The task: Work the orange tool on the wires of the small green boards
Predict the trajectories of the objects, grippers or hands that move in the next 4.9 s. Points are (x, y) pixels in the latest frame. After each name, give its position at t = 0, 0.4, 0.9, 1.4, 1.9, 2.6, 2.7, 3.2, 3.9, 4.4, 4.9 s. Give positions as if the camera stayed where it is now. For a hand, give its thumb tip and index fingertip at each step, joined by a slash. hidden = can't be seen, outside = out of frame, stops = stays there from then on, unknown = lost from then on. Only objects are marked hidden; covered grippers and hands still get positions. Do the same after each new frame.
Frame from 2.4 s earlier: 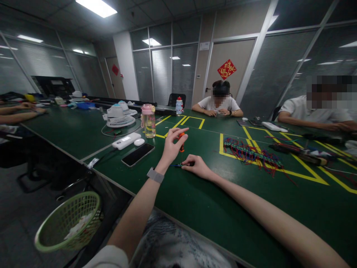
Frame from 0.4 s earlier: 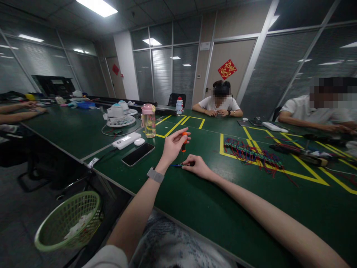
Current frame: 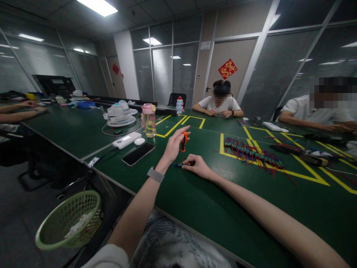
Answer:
left hand: (184, 133)/(191, 127) (188, 136)/(189, 131) (187, 136)/(188, 131) (188, 136)/(189, 129) (186, 135)/(190, 128) (190, 138)/(189, 133) (187, 136)/(189, 133) (186, 136)/(187, 133) (184, 134)/(189, 129) (184, 133)/(188, 131) (189, 138)/(190, 133)

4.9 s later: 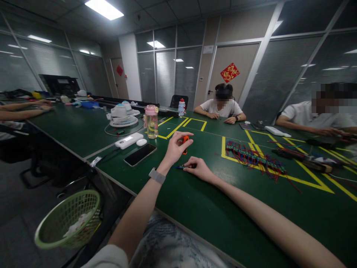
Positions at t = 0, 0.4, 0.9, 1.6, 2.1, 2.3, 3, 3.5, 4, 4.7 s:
left hand: (192, 140)/(193, 135) (189, 137)/(192, 132) (186, 135)/(191, 129) (189, 138)/(192, 131) stops

